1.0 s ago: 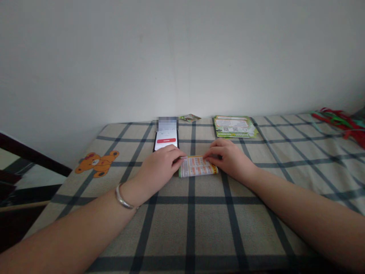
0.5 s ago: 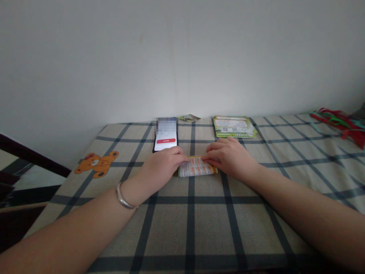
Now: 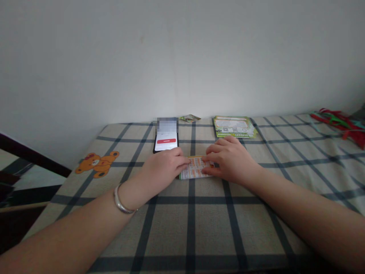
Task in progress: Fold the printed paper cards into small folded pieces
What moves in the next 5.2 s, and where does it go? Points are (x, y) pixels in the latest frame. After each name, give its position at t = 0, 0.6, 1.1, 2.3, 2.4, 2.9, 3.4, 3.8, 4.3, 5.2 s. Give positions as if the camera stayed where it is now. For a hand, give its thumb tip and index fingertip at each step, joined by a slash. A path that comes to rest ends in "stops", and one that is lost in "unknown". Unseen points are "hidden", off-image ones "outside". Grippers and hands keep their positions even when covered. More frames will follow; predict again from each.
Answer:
folded printed paper card: (197, 167) (197, 166) (196, 167) (196, 168) (196, 168) (198, 172) (198, 169) (197, 165) (197, 155) (197, 152)
left hand: (186, 165)/(189, 165) (188, 170)/(186, 165) (188, 170)/(187, 159) (191, 174)/(184, 164) (191, 174)/(184, 165) (187, 168)/(186, 164) (187, 160)/(188, 157) (184, 156)/(185, 153) (181, 154)/(184, 153) (184, 157)/(188, 151)
right hand: (203, 169)/(206, 162) (201, 171)/(205, 162) (202, 172)/(203, 161) (201, 173)/(198, 156) (201, 173)/(199, 156) (205, 161)/(203, 161) (208, 158)/(203, 157) (206, 157)/(202, 153) (212, 153)/(210, 154) (210, 156)/(207, 158)

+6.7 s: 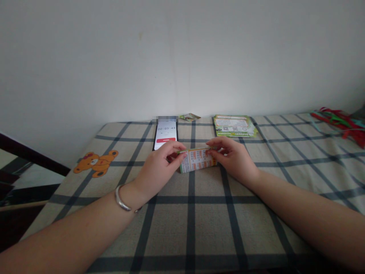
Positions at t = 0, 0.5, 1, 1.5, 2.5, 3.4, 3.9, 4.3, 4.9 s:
left hand: (185, 155)/(185, 150) (183, 154)/(185, 151) (183, 153)/(186, 149) (185, 153)/(188, 148) (185, 158)/(187, 158) (183, 159)/(187, 157) (187, 163)/(188, 164) (191, 171)/(187, 164) (195, 173)/(187, 164)
right hand: (209, 151)/(206, 145) (208, 152)/(207, 147) (208, 152)/(207, 147) (208, 151)/(207, 147) (207, 156)/(206, 156) (205, 159)/(201, 159) (201, 169)/(203, 160) (200, 170)/(204, 159) (197, 175)/(203, 158)

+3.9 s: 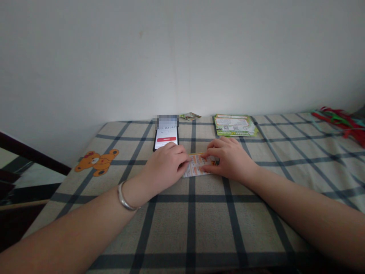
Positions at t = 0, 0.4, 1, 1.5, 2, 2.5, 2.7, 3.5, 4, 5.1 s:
left hand: (188, 162)/(189, 163) (191, 170)/(188, 164) (195, 172)/(188, 163) (191, 173)/(191, 164) (192, 174)/(197, 177) (190, 175)/(193, 178) (188, 176)/(191, 178) (182, 176)/(182, 183) (183, 177)/(179, 181) (190, 174)/(195, 172)
right hand: (202, 168)/(204, 159) (201, 169)/(204, 158) (198, 174)/(204, 157) (201, 175)/(198, 173) (205, 178)/(201, 180) (211, 178)/(209, 180) (216, 177)/(215, 181) (228, 175)/(224, 180) (230, 173)/(226, 179) (215, 169)/(214, 170)

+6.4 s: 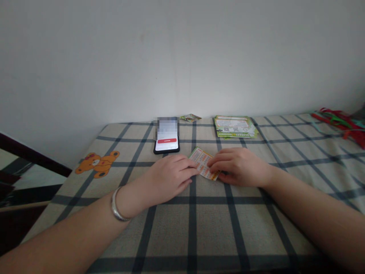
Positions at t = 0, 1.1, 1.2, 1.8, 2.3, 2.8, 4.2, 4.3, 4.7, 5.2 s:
folded printed paper card: (204, 164) (208, 170) (208, 170) (208, 171) (209, 172) (210, 169) stops
left hand: (191, 179)/(199, 173) (190, 179)/(198, 173) (190, 179)/(198, 173) (191, 179)/(199, 172) (191, 178)/(200, 170) (190, 178)/(200, 172) (190, 179)/(201, 171) (191, 181)/(203, 177) (195, 186)/(208, 181) (192, 185)/(206, 181)

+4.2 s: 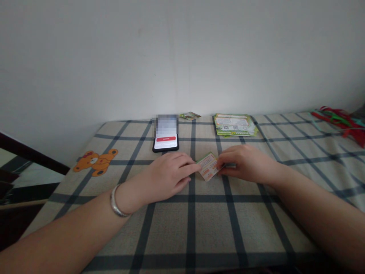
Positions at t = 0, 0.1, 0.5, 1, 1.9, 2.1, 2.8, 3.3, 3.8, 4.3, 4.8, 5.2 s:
folded printed paper card: (208, 167) (209, 167) (209, 166) (208, 166) (206, 168) (205, 169) (204, 169) (204, 169) (202, 170) (199, 170) (197, 170) (195, 170)
left hand: (189, 177)/(199, 169) (190, 179)/(202, 175) (193, 184)/(207, 179) (191, 184)/(205, 179) (187, 183)/(203, 182) (186, 183)/(201, 180) (188, 176)/(196, 171) (189, 177)/(195, 169) (190, 175)/(193, 170) (190, 173)/(192, 169) (188, 163)/(191, 164) (189, 163)/(190, 166)
right hand: (220, 171)/(219, 170) (221, 171)/(219, 171) (220, 173)/(218, 173) (215, 165)/(219, 167) (210, 162)/(213, 162) (207, 161)/(210, 160) (203, 160)/(207, 161) (207, 177)/(198, 164) (206, 174)/(201, 165) (206, 170)/(203, 167) (210, 167)/(198, 164) (206, 170)/(196, 161)

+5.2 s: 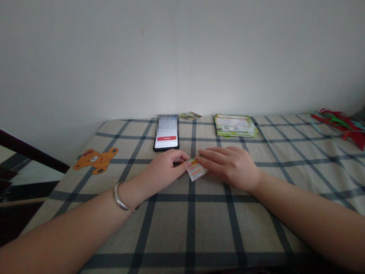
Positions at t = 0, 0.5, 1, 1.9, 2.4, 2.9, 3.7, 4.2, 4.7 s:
folded printed paper card: (197, 169) (196, 162) (197, 161) (199, 161) (199, 161) (198, 162) (196, 167) stops
left hand: (191, 162)/(191, 165) (186, 159)/(188, 160) (187, 162)/(191, 156) (189, 159)/(190, 155) (190, 159)/(187, 158) (187, 158)/(187, 158) (187, 161)/(188, 163) stops
right hand: (207, 169)/(198, 160) (206, 162)/(202, 152) (206, 159)/(208, 158) (206, 156)/(213, 159) (205, 157)/(213, 156) (204, 159)/(206, 154) (204, 161)/(207, 162) stops

